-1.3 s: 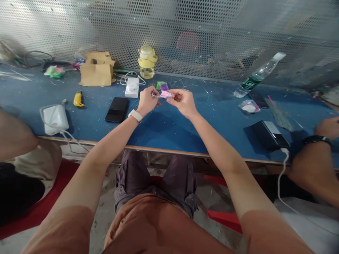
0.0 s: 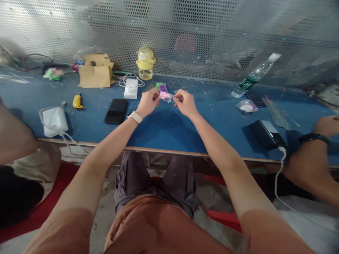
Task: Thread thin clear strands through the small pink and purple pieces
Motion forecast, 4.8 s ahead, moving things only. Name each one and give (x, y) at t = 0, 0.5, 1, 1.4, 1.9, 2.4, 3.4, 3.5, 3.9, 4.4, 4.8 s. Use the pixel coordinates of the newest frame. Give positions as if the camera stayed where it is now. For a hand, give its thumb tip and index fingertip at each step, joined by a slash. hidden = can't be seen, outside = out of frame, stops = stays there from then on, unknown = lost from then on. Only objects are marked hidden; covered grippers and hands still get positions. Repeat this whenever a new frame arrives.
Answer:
thin clear strand with small beads: (167, 100) (166, 101) (166, 101) (166, 101) (166, 103) (166, 103) (172, 106) stops
left hand: (158, 99)/(159, 99) (155, 99)/(157, 98) (156, 99)/(157, 99) (157, 99)/(157, 99) (158, 99)/(157, 99) (157, 99)/(157, 99) (161, 96)/(159, 97) (157, 93)/(156, 93) (155, 87)/(153, 88) (169, 103)/(164, 103) (169, 107)/(165, 107)
right hand: (169, 97)/(174, 99) (168, 99)/(173, 101) (167, 98)/(174, 100) (167, 98)/(170, 99) (167, 103)/(171, 101) (167, 101)/(170, 101) (176, 92)/(171, 93) (177, 91)/(171, 89) (176, 88)/(172, 97) stops

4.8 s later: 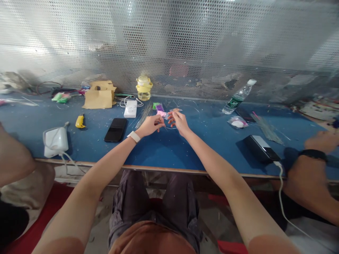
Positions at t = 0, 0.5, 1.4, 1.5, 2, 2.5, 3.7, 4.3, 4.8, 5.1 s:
thin clear strand with small beads: (167, 123) (166, 123) (167, 123) (167, 123) (161, 117) (160, 119) stops
left hand: (165, 125)/(162, 125) (163, 120)/(164, 121) (167, 125)/(169, 127) (167, 124)/(168, 127) (159, 114)/(162, 116) (157, 113)/(157, 119) (161, 115)/(159, 124) (160, 117)/(162, 120) stops
right hand: (171, 110)/(168, 114) (173, 108)/(170, 114) (174, 111)/(169, 113) (172, 111)/(168, 113) (160, 120)/(163, 120) (163, 120)/(161, 120) (163, 122)/(159, 123) (161, 122)/(158, 124) (165, 120)/(160, 124) (165, 120)/(161, 124)

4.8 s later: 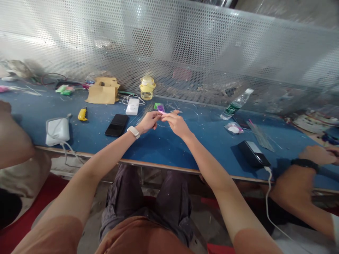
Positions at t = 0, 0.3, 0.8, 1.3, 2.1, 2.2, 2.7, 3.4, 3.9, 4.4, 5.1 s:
right hand: (165, 119)/(160, 123) (166, 119)/(161, 123) (166, 119)/(162, 120) (164, 118)/(161, 119) (164, 115)/(163, 116) (164, 115)/(163, 116) (165, 124)/(161, 120) (161, 119)/(163, 121) (164, 115)/(165, 118) (163, 117)/(161, 118) (166, 114)/(172, 112)

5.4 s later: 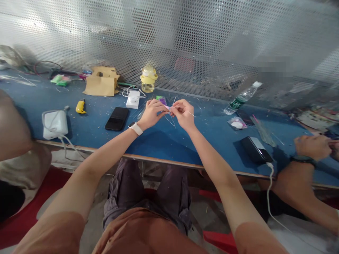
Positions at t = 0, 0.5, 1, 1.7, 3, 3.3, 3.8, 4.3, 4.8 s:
right hand: (170, 107)/(173, 107) (168, 108)/(169, 109) (168, 110)/(165, 110) (167, 109)/(164, 109) (168, 110)/(164, 110) (167, 110)/(164, 111) (168, 112)/(166, 114) (166, 112)/(165, 113) (165, 111)/(164, 116)

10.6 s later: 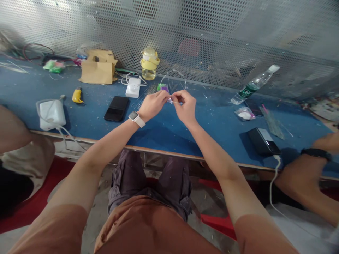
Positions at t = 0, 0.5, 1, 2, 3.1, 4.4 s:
left hand: (166, 97)/(168, 100) (169, 93)/(168, 97) (167, 95)/(168, 98) (169, 96)/(169, 97) (168, 97)/(169, 103) (166, 89)/(166, 94)
right hand: (170, 94)/(170, 99) (173, 97)/(168, 94) (171, 97)/(168, 96) (169, 96)/(169, 102) (170, 93)/(170, 101) (167, 102)/(167, 107)

